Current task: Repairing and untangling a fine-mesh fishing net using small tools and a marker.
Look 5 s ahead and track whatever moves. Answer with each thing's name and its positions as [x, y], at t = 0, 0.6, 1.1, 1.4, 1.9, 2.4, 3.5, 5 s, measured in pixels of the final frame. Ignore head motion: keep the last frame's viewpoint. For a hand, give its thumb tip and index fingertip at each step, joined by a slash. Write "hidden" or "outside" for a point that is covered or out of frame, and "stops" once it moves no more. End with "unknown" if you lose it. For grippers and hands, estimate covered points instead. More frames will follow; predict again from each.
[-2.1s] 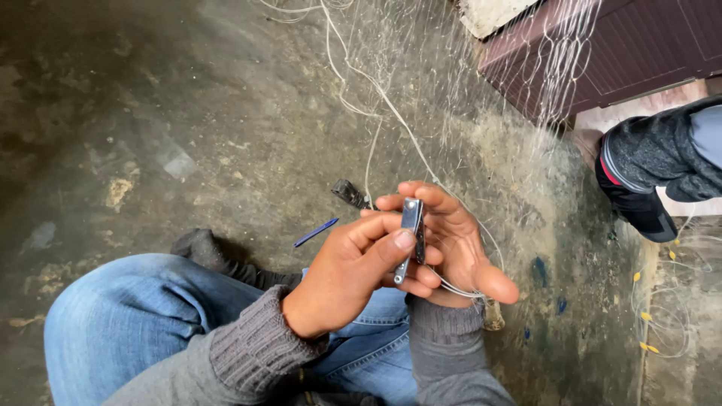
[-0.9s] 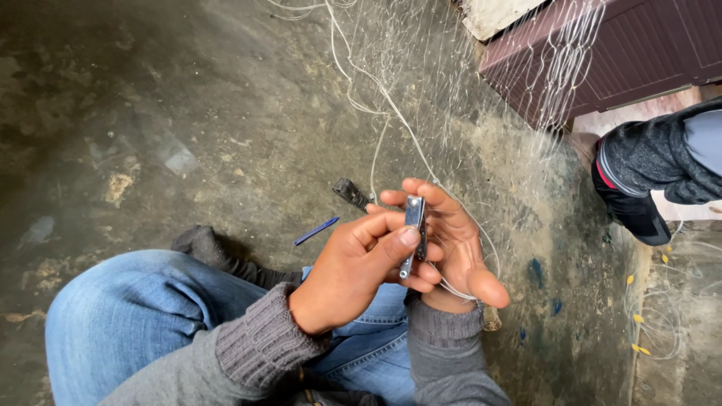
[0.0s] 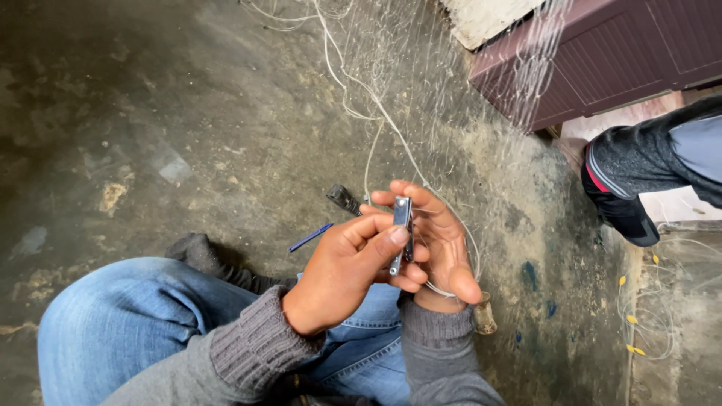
silver nail clipper: [402, 232] [399, 233] [396, 237] [399, 242] [408, 242] [411, 239] [415, 244] [375, 275]
left hand: [403, 234]/[412, 249] [403, 233]/[410, 248] [399, 237]/[403, 253] [399, 237]/[412, 266] [412, 235]/[407, 272] [405, 231]/[408, 271] [404, 229]/[428, 268] [363, 281]/[363, 279]
right hand: [472, 299]/[411, 189] [464, 296]/[408, 190] [472, 294]/[407, 193] [484, 284]/[443, 183] [496, 273]/[452, 203] [498, 276]/[445, 209] [497, 286]/[446, 217] [535, 249]/[484, 181]

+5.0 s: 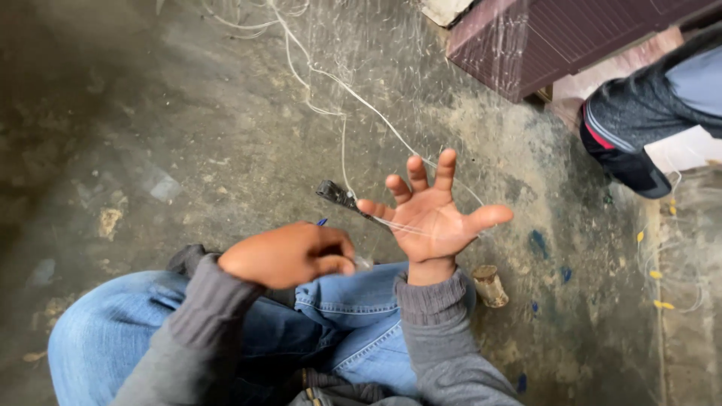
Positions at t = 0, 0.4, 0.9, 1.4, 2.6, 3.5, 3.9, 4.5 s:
silver nail clipper: [360, 262] [316, 241] [281, 224] stops
blue netting needle: [320, 222] [320, 222] [318, 226] [325, 239] [346, 143] [237, 134] [267, 145] [260, 138]
fine-mesh fishing net with white cord: [378, 90] [402, 94] [426, 99] [431, 99] [357, 29] [315, 60] [327, 58] [324, 59]
left hand: [351, 269]/[353, 268] [283, 212]/[280, 208] [303, 234]/[295, 228] [297, 227]/[288, 228] [271, 120]/[304, 126] [232, 130]/[260, 139] [260, 137]/[284, 146] [242, 132]/[269, 139]
right hand: [510, 213]/[447, 153] [509, 196]/[453, 148] [507, 197]/[462, 157] [508, 202]/[462, 164] [436, 161]/[427, 128] [422, 139]/[410, 135] [436, 139]/[427, 143] [371, 159]/[379, 136]

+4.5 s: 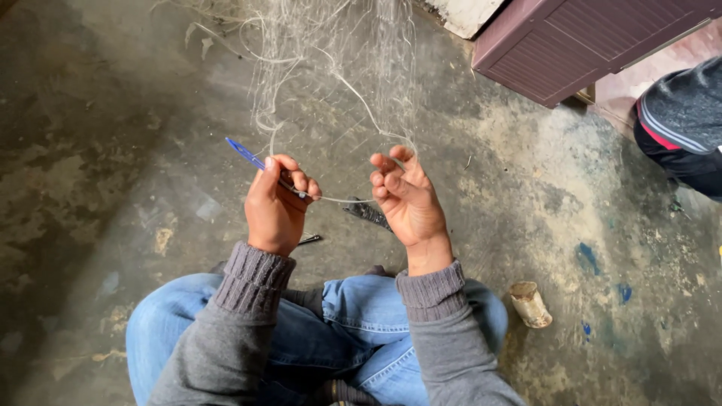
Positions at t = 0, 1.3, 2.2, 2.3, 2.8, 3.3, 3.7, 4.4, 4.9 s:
blue netting needle: [265, 168] [412, 136] [387, 185] [385, 192] [379, 195] [327, 196] [221, 130] [480, 308] [312, 175]
fine-mesh fishing net with white cord: [338, 88] [352, 77] [373, 94] [375, 95] [388, 101] [392, 95] [387, 95] [349, 102] [340, 103]
left hand: [268, 159]/[293, 163] [264, 105]/[273, 111] [360, 198]/[375, 187] [362, 197]/[368, 197] [363, 195]/[361, 200] [361, 202]/[360, 183] [260, 134]/[261, 137] [462, 298]/[474, 295] [334, 176]/[341, 173]
right hand: [386, 177]/[395, 155] [375, 187]/[371, 167] [402, 197]/[396, 180] [422, 202]/[401, 181] [425, 188]/[427, 181] [430, 194]/[436, 181] [423, 190]/[429, 176] [373, 187]/[369, 189] [370, 208]/[365, 195]

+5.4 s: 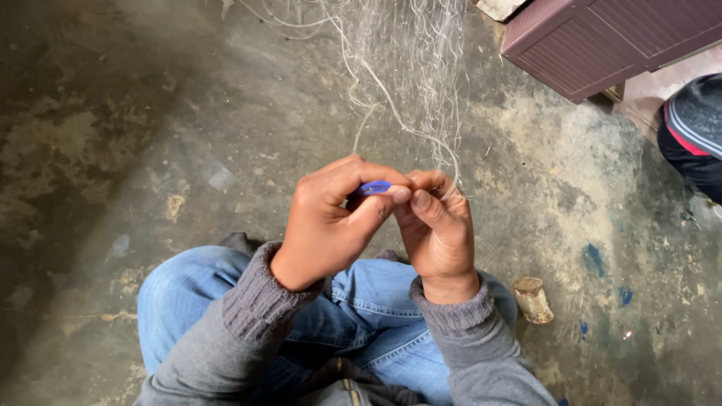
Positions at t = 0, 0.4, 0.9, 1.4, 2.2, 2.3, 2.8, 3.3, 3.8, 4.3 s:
blue netting needle: [369, 189] [321, 162] [220, 122] [214, 137] [359, 179] [367, 192] [384, 195] [373, 186] [385, 198] [392, 205]
left hand: [400, 190]/[403, 189] [354, 171]/[363, 167] [247, 133]/[279, 139] [177, 143]/[265, 141] [365, 182]/[379, 162] [383, 191]/[392, 162] [390, 190]/[398, 186] [389, 184]/[392, 186] [395, 188]/[391, 185] [393, 192]/[393, 192]
right hand: [417, 197]/[416, 184] [431, 191]/[426, 200] [426, 188]/[425, 189] [427, 190]/[425, 193] [429, 179]/[426, 177] [426, 180]/[424, 179] [418, 187]/[418, 177] [414, 192]/[413, 173] [414, 195]/[413, 182] [418, 191]/[416, 185]

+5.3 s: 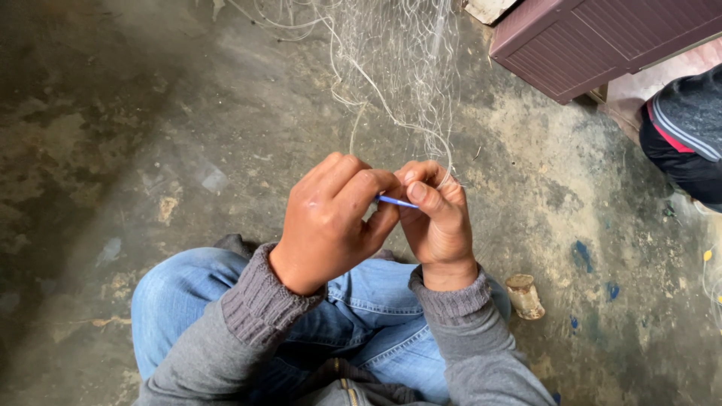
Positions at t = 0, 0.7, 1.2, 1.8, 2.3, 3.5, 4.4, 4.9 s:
blue netting needle: [389, 201] [360, 158] [407, 179] [445, 255] [420, 200] [392, 334] [409, 234] [403, 208]
fine-mesh fishing net with white cord: [397, 81] [399, 79] [398, 81] [391, 82] [424, 78] [407, 80] [407, 71] [410, 78]
left hand: [395, 185]/[390, 189] [350, 161]/[362, 154] [389, 182]/[397, 171] [447, 272]/[464, 274] [411, 209]/[409, 210] [381, 325]/[408, 288] [403, 235]/[424, 221] [396, 221]/[423, 185]
right hand: [415, 189]/[411, 182] [415, 181]/[414, 180] [409, 191]/[405, 182] [409, 177]/[409, 179] [451, 172]/[451, 176] [434, 181]/[430, 183] [430, 189]/[429, 174] [446, 215]/[436, 178]

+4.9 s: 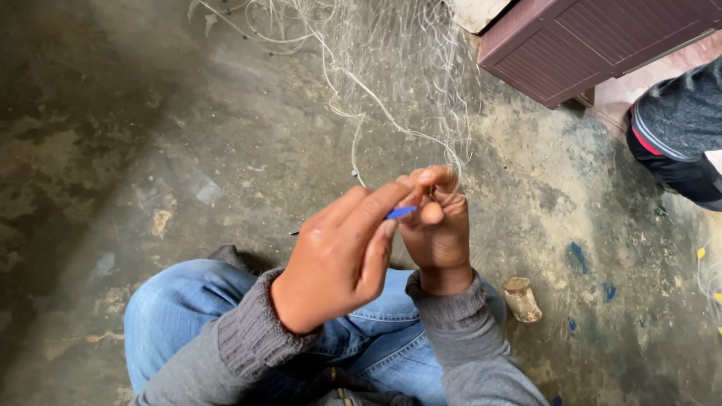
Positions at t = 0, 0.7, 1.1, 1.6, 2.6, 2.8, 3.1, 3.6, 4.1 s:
blue netting needle: [393, 214] [451, 361] [438, 362] [385, 191] [419, 216] [415, 229] [434, 215] [481, 382] [358, 401]
fine-mesh fishing net with white cord: [397, 88] [393, 86] [401, 88] [401, 86] [392, 92] [392, 91] [412, 88] [404, 84] [397, 83]
left hand: [386, 227]/[411, 191] [427, 356]/[459, 333] [405, 402]/[467, 376] [381, 190]/[367, 187] [408, 217]/[424, 203] [419, 245]/[433, 246] [439, 274]/[446, 274] [442, 369]/[481, 366] outside
right hand: [435, 220]/[425, 184] [410, 204]/[410, 171] [486, 201]/[426, 169] [484, 261]/[413, 184] [480, 214]/[417, 210] [436, 206]/[406, 194] [448, 199]/[433, 188] [442, 192]/[422, 178] [397, 187]/[402, 182]

